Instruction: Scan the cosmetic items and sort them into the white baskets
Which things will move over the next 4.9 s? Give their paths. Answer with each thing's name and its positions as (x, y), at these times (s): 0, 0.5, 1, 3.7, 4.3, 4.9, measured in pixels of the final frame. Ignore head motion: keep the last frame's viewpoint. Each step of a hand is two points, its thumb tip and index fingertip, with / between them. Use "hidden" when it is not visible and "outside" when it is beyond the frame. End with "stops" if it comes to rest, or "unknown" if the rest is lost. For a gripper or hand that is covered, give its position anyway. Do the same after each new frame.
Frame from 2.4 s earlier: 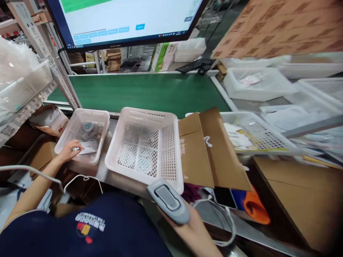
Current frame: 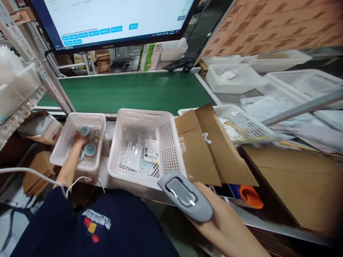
gray barcode scanner: (185, 196) (158, 182) (135, 161) hidden (142, 169) (181, 201)
clear plastic case: hidden hidden (120, 135) (135, 160) stops
round jar with blue lid: (85, 131) (85, 131) (85, 131) (94, 124) (126, 147) (134, 170)
round jar with blue lid: (90, 149) (90, 149) (90, 149) (90, 149) (90, 149) (92, 140)
right hand: (185, 200)/(183, 198) (167, 192)/(161, 187) (143, 172)/(137, 165) unknown

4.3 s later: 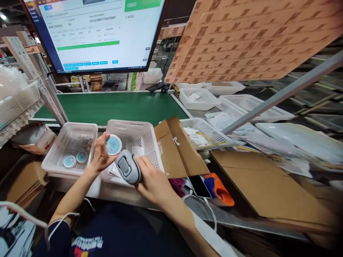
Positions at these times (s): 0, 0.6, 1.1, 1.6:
gray barcode scanner: (128, 167) (158, 190) (128, 176) (147, 175)
round jar with blue lid: (113, 145) (119, 161) stops
round jar with blue lid: (81, 157) (85, 147) (91, 141) (121, 144)
left hand: (119, 152)/(105, 133) (88, 152)/(88, 144) (92, 148)/(88, 133) (116, 148)/(115, 130)
right hand: (139, 179)/(130, 163) (157, 194)/(152, 185) (138, 186)/(128, 172) (149, 182)/(144, 173)

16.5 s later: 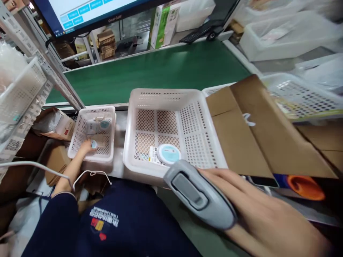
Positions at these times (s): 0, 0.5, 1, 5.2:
gray barcode scanner: (198, 193) (157, 142) (227, 174) hidden
round jar with blue lid: (93, 144) (138, 115) (175, 134) (175, 134)
clear plastic case: (93, 127) (93, 127) (95, 124) (311, 127)
left hand: (99, 146)/(94, 140) (138, 129)/(138, 102) (109, 127)/(103, 120) unknown
right hand: (215, 195)/(186, 169) (176, 156)/(161, 135) (243, 185)/(218, 157) unknown

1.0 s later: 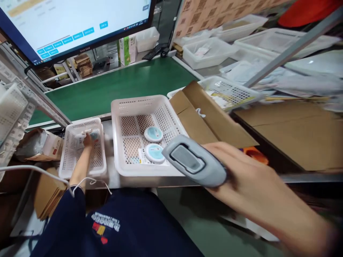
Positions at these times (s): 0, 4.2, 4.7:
gray barcode scanner: (193, 161) outside hidden
clear plastic case: (83, 138) (206, 118) (206, 118)
right hand: (205, 166)/(183, 148) outside unknown

